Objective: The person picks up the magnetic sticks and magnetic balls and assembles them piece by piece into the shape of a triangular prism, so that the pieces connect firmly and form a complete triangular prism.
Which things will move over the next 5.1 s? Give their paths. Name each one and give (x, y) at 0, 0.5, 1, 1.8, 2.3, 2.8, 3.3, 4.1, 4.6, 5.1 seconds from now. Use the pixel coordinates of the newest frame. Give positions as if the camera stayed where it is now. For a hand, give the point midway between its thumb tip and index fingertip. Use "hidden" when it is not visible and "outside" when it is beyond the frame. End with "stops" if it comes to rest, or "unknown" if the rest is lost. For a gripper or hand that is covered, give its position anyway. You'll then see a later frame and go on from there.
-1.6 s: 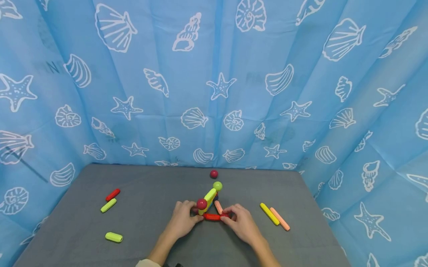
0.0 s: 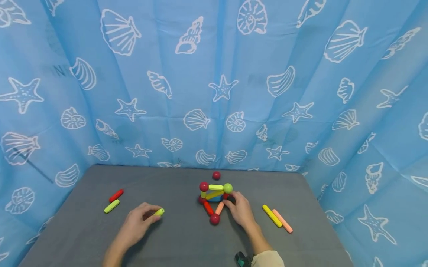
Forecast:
magnetic stick-and-ball structure: (215, 200) (215, 200) (215, 200) (215, 200) (215, 200) (215, 200) (215, 200) (196, 194) (203, 199) (204, 198)
short lime-green magnetic stick: (158, 214) (214, 212) (203, 212) (203, 212) (203, 212) (203, 212) hidden hidden (218, 206) (220, 205)
dark red magnetic ball: (216, 176) (216, 176) (216, 176) (216, 176) (218, 183) (224, 193) (203, 205) (203, 207) (221, 199) (223, 198)
left hand: (166, 214) (220, 214) (210, 210) (194, 198) (193, 199) (193, 199) (193, 198) (193, 199) (200, 209) (203, 210)
right hand: (229, 198) (229, 197) (226, 197) (221, 183) (220, 183) (224, 193) (203, 205) (201, 210) (220, 208) (245, 207)

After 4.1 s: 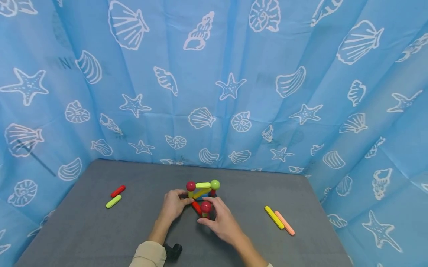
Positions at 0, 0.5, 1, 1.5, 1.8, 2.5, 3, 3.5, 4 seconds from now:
magnetic stick-and-ball structure: (203, 196) (209, 201) stops
dark red magnetic ball: (207, 207) (224, 199) stops
long yellow magnetic stick: (274, 217) (274, 217) (274, 217) (267, 215) (262, 214) (228, 180) (212, 194) (209, 201) (208, 200)
left hand: (196, 197) (203, 208) stops
right hand: (205, 210) (223, 208) (248, 207) (265, 212) (264, 214) (230, 181) (215, 197) (213, 202) (214, 202)

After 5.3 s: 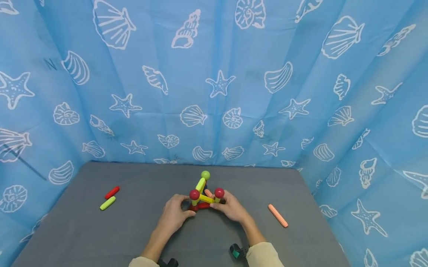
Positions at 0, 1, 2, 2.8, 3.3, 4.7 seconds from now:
short lime-green magnetic stick: (217, 200) (217, 200) (217, 200) (203, 208) (193, 213) (192, 203)
dark red magnetic ball: (219, 193) (219, 193) (219, 193) (204, 205) (191, 206) (192, 195)
long yellow magnetic stick: (207, 199) (207, 199) (207, 199) (197, 205) hidden (196, 197)
short lime-green magnetic stick: (108, 202) (116, 201) (208, 193) (195, 197) (193, 194) (198, 185)
long peach magnetic stick: (278, 215) (278, 215) (278, 215) (278, 215) (278, 215) (257, 194)
left hand: (195, 206) (124, 199) (214, 195) (191, 196) (200, 204) (198, 208)
right hand: (215, 202) (214, 203) (214, 202) (212, 208) (213, 202) (260, 194)

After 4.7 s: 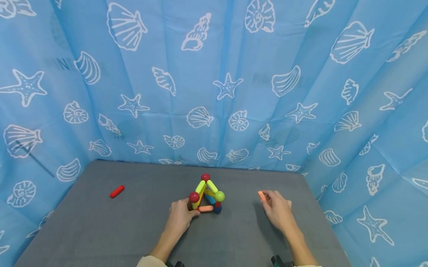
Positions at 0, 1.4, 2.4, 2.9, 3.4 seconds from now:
long peach magnetic stick: (263, 197) (205, 200) (209, 201) stops
left hand: (202, 210) (203, 208) (166, 193) (119, 192) unknown
right hand: (265, 197) (208, 199) (218, 206) (218, 206) unknown

